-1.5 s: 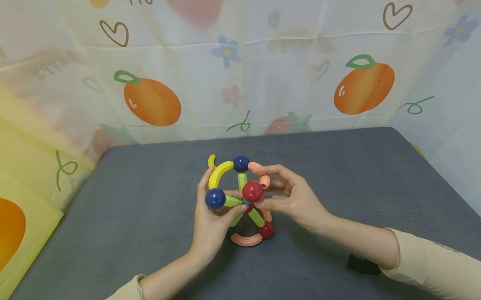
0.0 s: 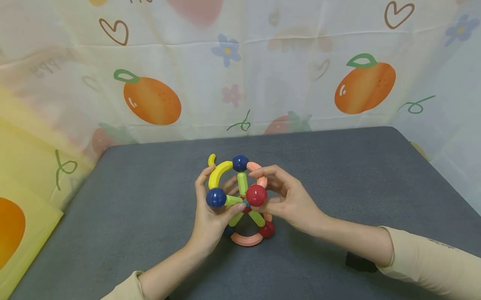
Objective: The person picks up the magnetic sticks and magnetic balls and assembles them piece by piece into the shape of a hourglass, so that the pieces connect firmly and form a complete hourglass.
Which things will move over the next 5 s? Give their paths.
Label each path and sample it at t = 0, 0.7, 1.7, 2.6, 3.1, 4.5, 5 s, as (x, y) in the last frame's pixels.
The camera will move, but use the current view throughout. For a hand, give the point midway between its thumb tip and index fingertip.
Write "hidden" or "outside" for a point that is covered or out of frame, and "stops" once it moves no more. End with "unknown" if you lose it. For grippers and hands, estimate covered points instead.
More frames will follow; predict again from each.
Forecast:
left hand: (226, 186) (229, 182) (227, 186) (219, 186) (203, 180) (199, 177) (192, 160)
right hand: (249, 192) (253, 190) (264, 174) (242, 188) (238, 188) (244, 194) (242, 193)

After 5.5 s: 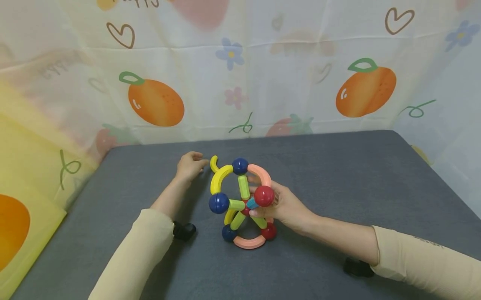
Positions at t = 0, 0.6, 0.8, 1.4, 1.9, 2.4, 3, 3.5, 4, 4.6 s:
yellow curved magnetic stick: (213, 163) (212, 166) (208, 167) (205, 149) (205, 149) (248, 207) (242, 220) (243, 221) (240, 216) (241, 216)
left hand: (201, 158) (207, 165) (205, 166) (204, 146) (205, 143) (248, 200) (244, 213) (244, 214) (240, 211) (237, 211)

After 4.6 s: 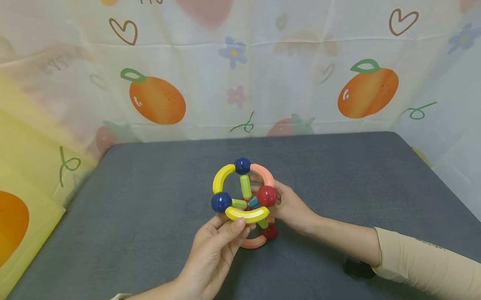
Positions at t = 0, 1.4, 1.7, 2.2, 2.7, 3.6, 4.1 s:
left hand: (239, 211) (231, 192) stops
right hand: (247, 192) (252, 195) (259, 188) (258, 203) (256, 204) (258, 196) (259, 188)

